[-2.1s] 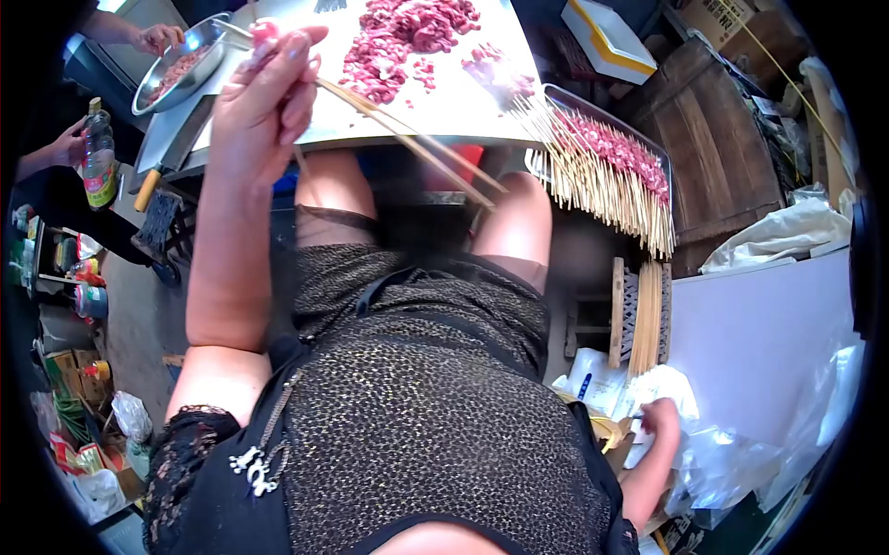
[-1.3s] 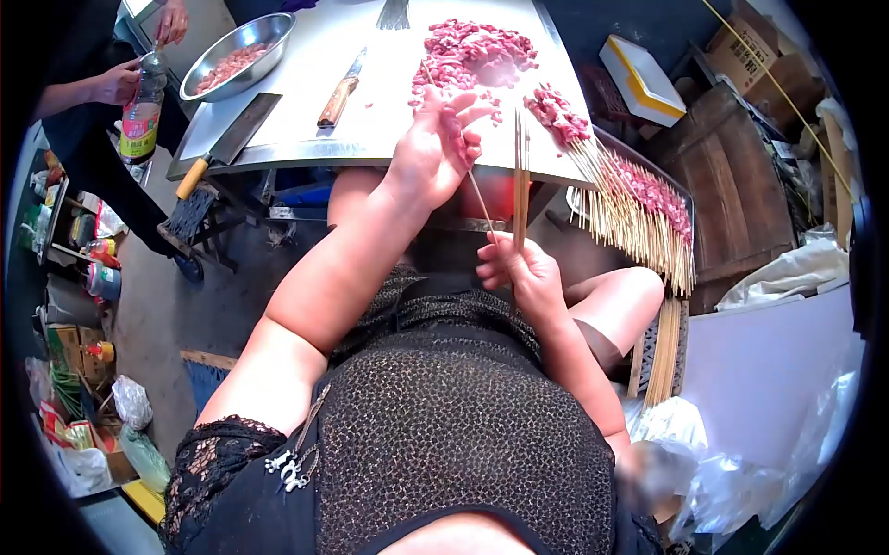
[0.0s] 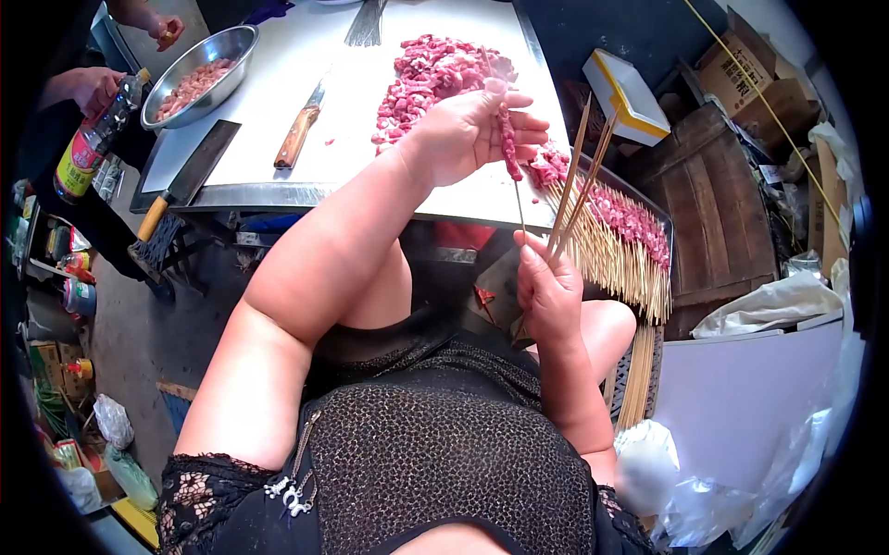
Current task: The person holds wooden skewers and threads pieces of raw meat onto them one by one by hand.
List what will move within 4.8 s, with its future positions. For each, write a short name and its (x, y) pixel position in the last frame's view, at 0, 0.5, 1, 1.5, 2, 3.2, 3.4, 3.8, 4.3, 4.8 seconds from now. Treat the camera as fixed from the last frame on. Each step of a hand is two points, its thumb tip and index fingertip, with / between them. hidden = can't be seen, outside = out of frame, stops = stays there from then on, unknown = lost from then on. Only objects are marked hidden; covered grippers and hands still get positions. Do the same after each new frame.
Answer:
bunch of bare wooden skewers: (574, 194) (564, 197) (617, 170) (599, 206) (604, 218) (564, 225) (546, 142) (537, 154) (541, 160) (531, 159)
wooden meat skewer: (515, 178) (511, 180) (544, 156) (530, 164) (530, 174) hidden hidden hidden hidden hidden
wooden meat skewer: hidden hidden hidden hidden hidden hidden (514, 124) (493, 148) stops
piece of raw red meat: hidden hidden hidden hidden hidden hidden (454, 78) (463, 74) (474, 76) (470, 87)
left hand: (492, 78)/(531, 104) (500, 101)/(528, 125) (475, 72)/(501, 83) (505, 94)/(519, 97) (502, 93)/(519, 89) (473, 101)/(466, 101) (460, 78)/(471, 90) (458, 73)/(477, 78) (467, 78)/(482, 78) (464, 83)/(484, 94)
right hand: (530, 250)/(518, 236) (523, 247)/(514, 233) (583, 227)/(575, 212) (554, 248)/(544, 234) (545, 258)/(541, 237) (545, 294)/(528, 305) (533, 211)/(523, 227) (527, 224)/(520, 209) (533, 229)/(528, 214) (530, 222)/(525, 207)

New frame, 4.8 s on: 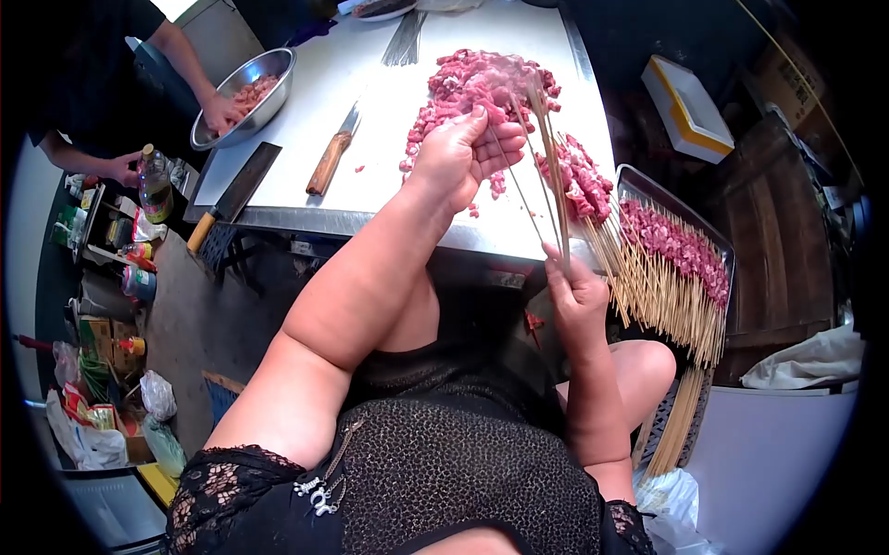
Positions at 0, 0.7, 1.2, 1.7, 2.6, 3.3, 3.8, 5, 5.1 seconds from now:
bunch of bare wooden skewers: (557, 191) (567, 194) (562, 189) (559, 192) (560, 193) (556, 189) (566, 193) (591, 195) (579, 219)
wooden meat skewer: (517, 186) (513, 192) (515, 192) (509, 193) (509, 196) (505, 191) (514, 191) (543, 201) (535, 208)
piece of raw red meat: (482, 112) (479, 112) (494, 126) (482, 140) (479, 137) (477, 135) (491, 122) (545, 211) (537, 214)
left hand: (474, 109)/(499, 120) (467, 111)/(491, 109) (486, 122)/(507, 129) (473, 115)/(479, 104) (462, 106)/(477, 102) (460, 109)/(473, 103) (478, 121)/(495, 117) (451, 159)/(457, 151) (459, 127)/(467, 131)
right hand: (551, 263)/(549, 246) (548, 276)/(544, 258) (544, 274)/(540, 258) (541, 273)/(537, 256) (539, 273)/(537, 255) (533, 271)/(531, 253) (541, 274)/(536, 257) (556, 269)/(549, 250) (549, 270)/(542, 252)

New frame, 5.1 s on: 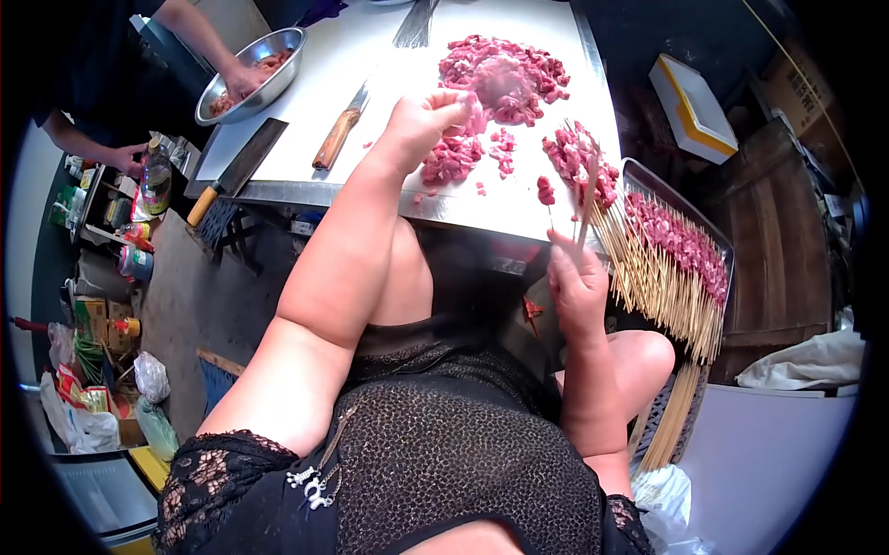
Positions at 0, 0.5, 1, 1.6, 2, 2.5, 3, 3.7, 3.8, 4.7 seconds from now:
bunch of bare wooden skewers: (588, 201) (568, 177) (551, 187) (585, 186) (558, 179) (561, 181) (563, 178) (569, 173) stops
wooden meat skewer: (545, 187) (528, 176) (523, 198) (553, 199) (512, 180) (521, 187) (515, 180) (521, 183) stops
piece of raw red meat: (546, 194) (536, 196) (534, 218) (560, 212) (527, 205) (533, 209) (524, 206) (531, 205) stops
piece of pale fatty meat: hidden hidden (448, 81) (460, 89) (470, 92) (478, 93) (487, 93) (480, 105) (482, 108) (487, 93)
left hand: (472, 104)/(480, 109) (469, 106)/(475, 122) (451, 87)/(460, 87) (447, 78)/(477, 94) (460, 91)/(481, 94) (471, 92)/(496, 100) (485, 96)/(508, 107) (468, 86)/(489, 90) (471, 90)/(491, 96) (476, 86)/(497, 93)
right hand: (556, 250)/(550, 232) (549, 248)/(544, 234) (561, 266)/(556, 253) (581, 273)/(578, 258) (551, 259)/(546, 247) (557, 258)/(551, 249) (542, 256)/(537, 243) (547, 261)/(543, 246) stops

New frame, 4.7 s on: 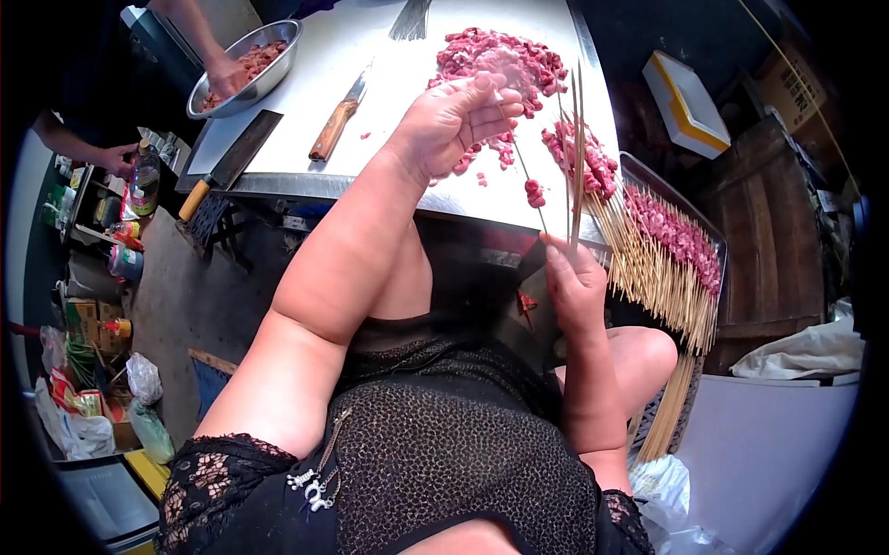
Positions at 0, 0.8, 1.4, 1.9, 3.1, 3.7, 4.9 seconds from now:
bunch of bare wooden skewers: (578, 166) (564, 177) (564, 172) (591, 163) (556, 171) (567, 161) (602, 165)
wooden meat skewer: (526, 173) (513, 174) (512, 174) (540, 165) (505, 167) (512, 165) (552, 148)
piece of raw red meat: (536, 197) (520, 197) (517, 195) (543, 181) (512, 194) (520, 194) (555, 193)
piece of pale fatty meat: (493, 83) (492, 80) (507, 156) hidden (506, 156) (507, 155) (552, 159)
left hand: (482, 76)/(502, 83) (488, 86)/(508, 89) (484, 84)/(497, 95) (496, 90)/(532, 105) (484, 78)/(506, 77) (474, 79)/(497, 75) (460, 92)/(457, 86)
right hand: (552, 249)/(543, 235) (534, 248)/(523, 237) (527, 248)/(518, 233) (547, 238)/(540, 221) (521, 244)/(512, 230) (530, 235)/(528, 215) (559, 228)/(549, 215)

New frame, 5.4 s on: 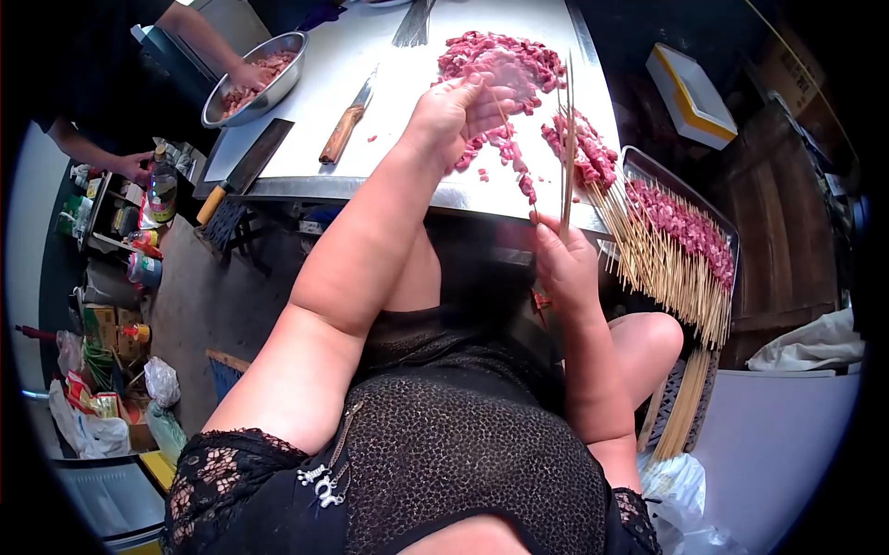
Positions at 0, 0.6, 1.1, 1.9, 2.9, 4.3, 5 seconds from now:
bunch of bare wooden skewers: (568, 160) (569, 151) (564, 144) (579, 150) (580, 150) (610, 117) (565, 172)
piece of raw red meat: (529, 193) (535, 195) (529, 188) (542, 193) (539, 171) hidden hidden
piece of pale fatty meat: (520, 165) (524, 169) (521, 165) (530, 167) (530, 145) hidden hidden
piece of raw red meat: (483, 79) (488, 81) (496, 88) (503, 98) (525, 122) hidden hidden
left hand: (479, 75)/(495, 82) (483, 80)/(498, 85) (491, 83)/(507, 89) (489, 79)/(505, 84) (509, 95)/(529, 104) (451, 90)/(449, 84) (459, 84)/(474, 85)
right hand: (541, 229)/(531, 216) (549, 230)/(542, 218) (541, 224)/(534, 211) (557, 231)/(548, 218) (550, 214)/(543, 199) (634, 201)/(639, 188) (560, 224)/(550, 239)

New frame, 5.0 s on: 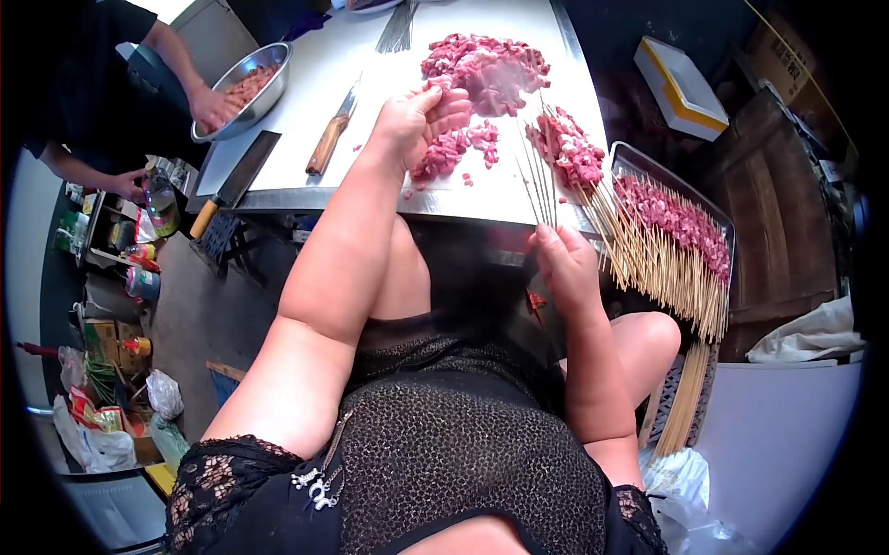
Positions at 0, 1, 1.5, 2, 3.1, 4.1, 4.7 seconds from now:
bunch of bare wooden skewers: (547, 173) (543, 158) stops
wooden meat skewer: (528, 187) (490, 162) (495, 168) (499, 163) (502, 174) (499, 169) (496, 171)
piece of raw red meat: (442, 86) (449, 85) (439, 84) (441, 90) (455, 90) (454, 97) (460, 110)
left hand: (438, 89)/(453, 90) (446, 87)/(457, 89) (437, 83)/(444, 82) (440, 92)/(449, 94) (444, 91)/(450, 82) (446, 94)/(448, 86) (461, 106)/(466, 96)
right hand: (544, 227)/(536, 242) (530, 237)/(526, 222) stops

